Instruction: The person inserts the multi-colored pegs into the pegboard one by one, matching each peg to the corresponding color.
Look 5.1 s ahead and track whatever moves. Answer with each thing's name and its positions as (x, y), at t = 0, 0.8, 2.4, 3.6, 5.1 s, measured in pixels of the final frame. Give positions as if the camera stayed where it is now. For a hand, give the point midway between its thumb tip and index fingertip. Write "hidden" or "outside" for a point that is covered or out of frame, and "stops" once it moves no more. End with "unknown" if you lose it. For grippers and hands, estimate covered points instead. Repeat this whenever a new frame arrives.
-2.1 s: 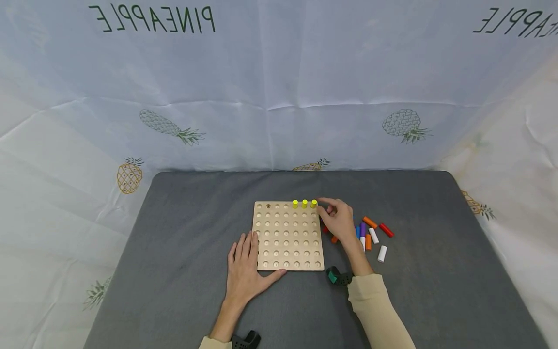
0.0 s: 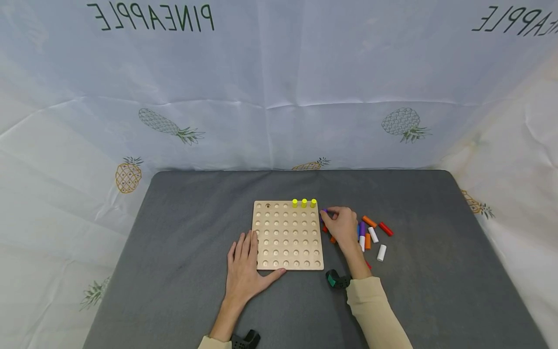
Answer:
purple peg: (329, 212) (326, 213) (324, 208) (308, 206) (296, 209)
right hand: (324, 212) (324, 214) (322, 211) (306, 209) (294, 211)

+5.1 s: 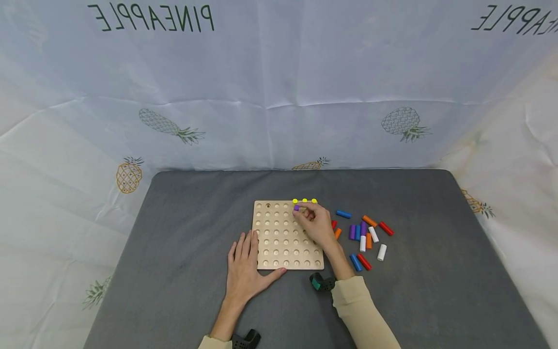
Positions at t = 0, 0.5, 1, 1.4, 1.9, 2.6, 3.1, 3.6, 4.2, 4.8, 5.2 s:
right hand: (294, 211) (293, 211) (293, 212) (293, 212) (293, 212) (297, 214) (303, 215) (317, 217) (342, 222) (351, 226) (354, 228)

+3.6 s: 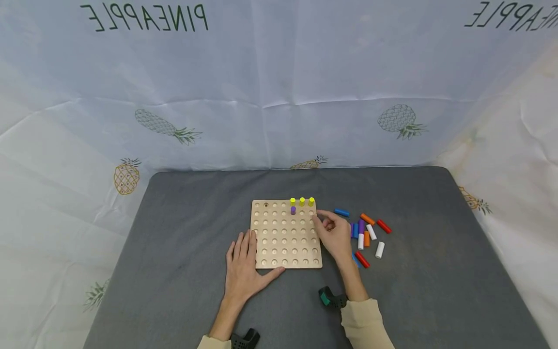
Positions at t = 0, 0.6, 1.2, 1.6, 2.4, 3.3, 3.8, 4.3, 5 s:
purple peg: (350, 228) (350, 228) (350, 228) (351, 226) (348, 226) (346, 225) (344, 222) (336, 215) (323, 211)
right hand: (315, 216) (340, 221) (349, 224) (351, 227) (348, 226) (345, 225) (342, 222) (336, 218) (321, 214)

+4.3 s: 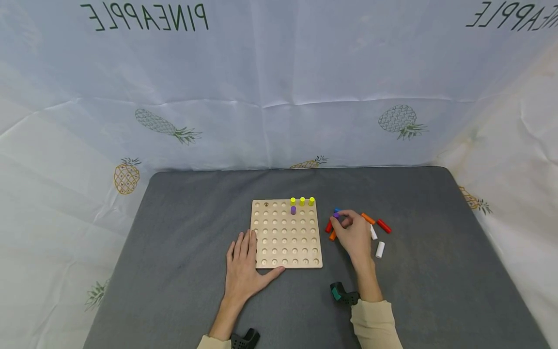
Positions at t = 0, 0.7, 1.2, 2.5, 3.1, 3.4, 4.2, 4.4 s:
purple peg: (337, 215) (324, 211) (314, 210) (304, 209) stops
right hand: (336, 218) (321, 214) (312, 213) (303, 210) stops

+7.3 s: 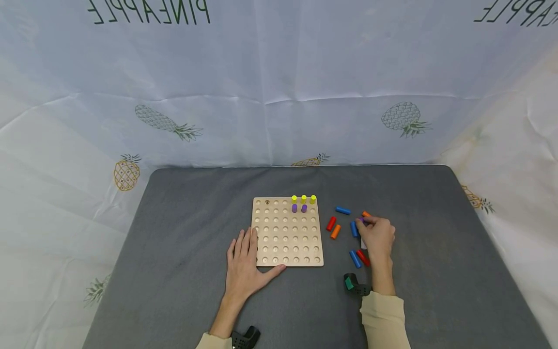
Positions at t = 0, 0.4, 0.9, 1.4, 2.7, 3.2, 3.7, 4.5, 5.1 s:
purple peg: (364, 221) (362, 220) (359, 221) (359, 219) (341, 209) (331, 207) (325, 206) (316, 206) (314, 206)
right hand: (363, 220) (362, 221) (359, 220) (357, 218) (339, 209) (330, 208) (323, 208) (315, 207) (312, 208)

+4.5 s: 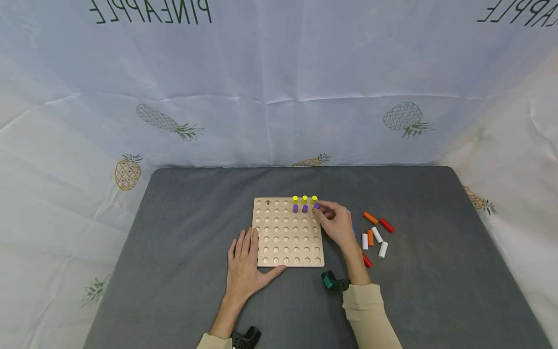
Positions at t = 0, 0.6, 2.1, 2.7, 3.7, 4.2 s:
right hand: (316, 208) (313, 209) (323, 209) (337, 209) stops

